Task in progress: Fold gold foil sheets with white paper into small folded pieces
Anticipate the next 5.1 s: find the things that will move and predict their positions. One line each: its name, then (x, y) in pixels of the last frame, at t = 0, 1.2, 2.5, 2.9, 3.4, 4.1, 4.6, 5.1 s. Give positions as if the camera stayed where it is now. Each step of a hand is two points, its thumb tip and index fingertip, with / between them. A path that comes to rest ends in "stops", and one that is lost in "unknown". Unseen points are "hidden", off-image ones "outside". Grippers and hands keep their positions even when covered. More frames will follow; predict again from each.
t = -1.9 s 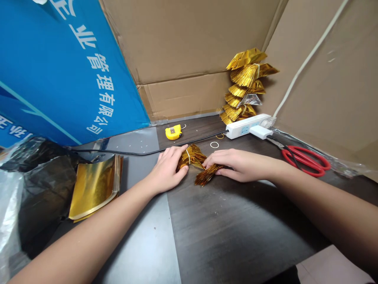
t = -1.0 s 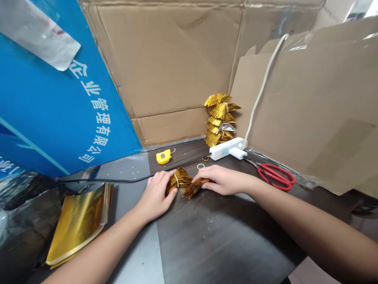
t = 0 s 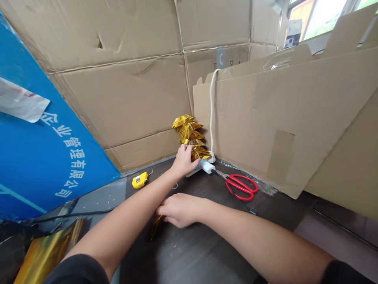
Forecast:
thin banded bundle of folded gold pieces: (157, 225) (153, 218) (164, 198) (159, 197) (162, 200) (163, 201) (164, 201) (154, 205)
triangular stack of folded gold foil: (183, 121) (183, 118) (167, 188) (174, 188) (166, 189) (160, 184) (160, 185) (150, 193)
left hand: (199, 160)/(196, 148) (180, 118)/(176, 119) (157, 198)/(156, 195) (150, 196)/(151, 195) (150, 199)/(151, 197) (154, 200)/(155, 199) (155, 202)/(156, 199) (147, 207)/(149, 206)
right hand: (164, 221)/(163, 220) (164, 214)/(160, 212) (172, 191)/(169, 180) (177, 190)/(175, 182) (171, 189)/(173, 183) (166, 186)/(173, 189) (168, 189)/(172, 187) (155, 204)/(155, 197)

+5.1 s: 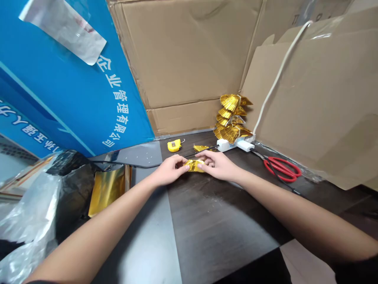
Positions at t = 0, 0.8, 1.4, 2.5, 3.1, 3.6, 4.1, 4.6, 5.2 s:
thin banded bundle of folded gold pieces: (194, 166) (196, 175) (195, 174) (196, 176) (196, 176) (193, 175) (191, 175) (194, 172) (189, 170)
single gold foil sheet with white backing: hidden hidden hidden hidden hidden hidden hidden (178, 169) (189, 188)
left hand: (189, 166)/(188, 166) (187, 176)/(184, 177) (186, 175)/(184, 177) (188, 178)/(184, 180) (187, 177)/(185, 180) (183, 179)/(181, 181) (178, 177)/(176, 180) (172, 171)/(167, 173) (181, 189)/(182, 184)
right hand: (197, 164)/(195, 159) (192, 177)/(187, 173) (193, 177)/(187, 172) (193, 177)/(186, 171) (193, 177)/(182, 170) (194, 177)/(183, 170) (192, 178)/(184, 171) (193, 175)/(187, 167) (195, 172)/(189, 168)

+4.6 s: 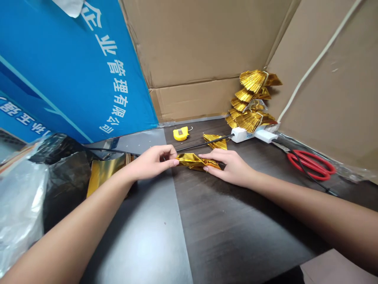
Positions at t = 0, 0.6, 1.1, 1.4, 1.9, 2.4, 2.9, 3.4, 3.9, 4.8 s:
single gold foil sheet with white backing: (188, 160) (200, 182) (196, 192) (195, 191) (196, 191) (197, 191) (197, 191) (198, 190) (198, 191) (200, 188)
left hand: (181, 163)/(174, 164) (190, 183)/(191, 177) (184, 198)/(187, 196) (182, 198)/(188, 195) (181, 196)/(188, 191) (180, 194)/(188, 188) (180, 195)/(186, 191) (180, 196)/(186, 192) (180, 196)/(187, 192) (180, 199)/(189, 193)
right hand: (205, 167)/(198, 158) (209, 164)/(201, 159) (203, 198)/(196, 197) (203, 198)/(198, 196) (209, 197)/(204, 198) (213, 197)/(212, 201) (214, 201)/(212, 199) (211, 194)/(210, 194) (214, 193)/(207, 195) (212, 179)/(210, 181)

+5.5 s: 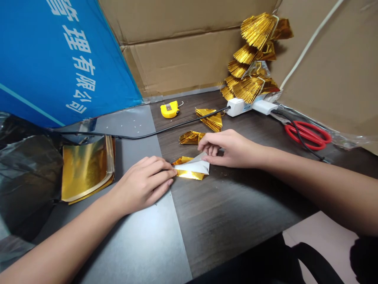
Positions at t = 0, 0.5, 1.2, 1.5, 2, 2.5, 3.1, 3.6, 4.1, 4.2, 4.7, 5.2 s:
single gold foil sheet with white backing: (191, 167) (191, 167) (189, 171) (189, 172) (189, 171) (190, 171) (191, 172) (189, 174) (188, 176) (188, 174) (180, 173) (180, 170)
left hand: (170, 180)/(178, 175) (170, 180)/(177, 176) (168, 177)/(174, 175) (169, 177)/(173, 176) (169, 176)/(173, 174) (169, 178)/(178, 169) (170, 179)/(178, 174) (173, 182)/(179, 175) (178, 180)/(182, 178) (177, 177)/(182, 176) (177, 168)/(177, 170) (176, 169)/(177, 167)
right hand: (204, 158)/(202, 155) (203, 167)/(201, 164) (206, 169)/(200, 179) (204, 173)/(199, 177) (205, 173)/(198, 177) (205, 173)/(195, 174) (211, 175)/(201, 182) (210, 183)/(198, 187) (200, 190)/(191, 188) (196, 186)/(191, 185) (189, 171)/(193, 169) (189, 169)/(193, 167)

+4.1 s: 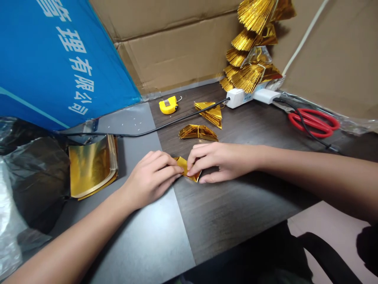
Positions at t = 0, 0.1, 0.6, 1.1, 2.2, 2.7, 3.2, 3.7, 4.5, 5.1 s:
single gold foil sheet with white backing: (188, 169) (188, 168) (179, 166) (179, 164) (185, 162) (183, 163) (183, 163) (183, 163) (180, 160) (179, 161)
left hand: (178, 173)/(183, 172) (177, 171)/(182, 169) (176, 162)/(177, 163) (175, 162)/(176, 161) (173, 171)/(177, 167) (173, 172)/(178, 170) (173, 172)/(178, 172) (173, 168)/(179, 166) (170, 163)/(163, 161) (170, 168)/(165, 165)
right hand: (200, 182)/(191, 180) (196, 178)/(190, 178) (187, 164)/(192, 162) (187, 161)/(191, 160) (202, 160)/(189, 165) (194, 165)/(190, 165) (198, 167)/(191, 172) (194, 169)/(193, 171) (196, 169)/(195, 172) (196, 170)/(197, 173)

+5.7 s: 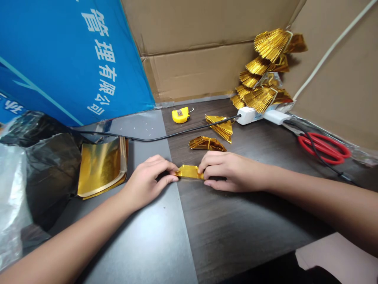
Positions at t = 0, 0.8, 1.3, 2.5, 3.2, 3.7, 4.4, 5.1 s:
single gold foil sheet with white backing: (190, 172) (189, 173) (189, 173) (194, 171) (201, 142) hidden hidden hidden
left hand: (178, 177)/(177, 174) (176, 171)/(175, 175) (177, 170)/(174, 173) (184, 171)/(183, 165) (209, 144)/(204, 146) (198, 145)/(195, 147) stops
right hand: (206, 182)/(206, 186) (203, 176)/(211, 179) (203, 176)/(206, 172) (206, 177)/(210, 173) (217, 148)/(217, 146) (212, 142)/(211, 138) (213, 143)/(208, 141) (213, 143)/(207, 139)

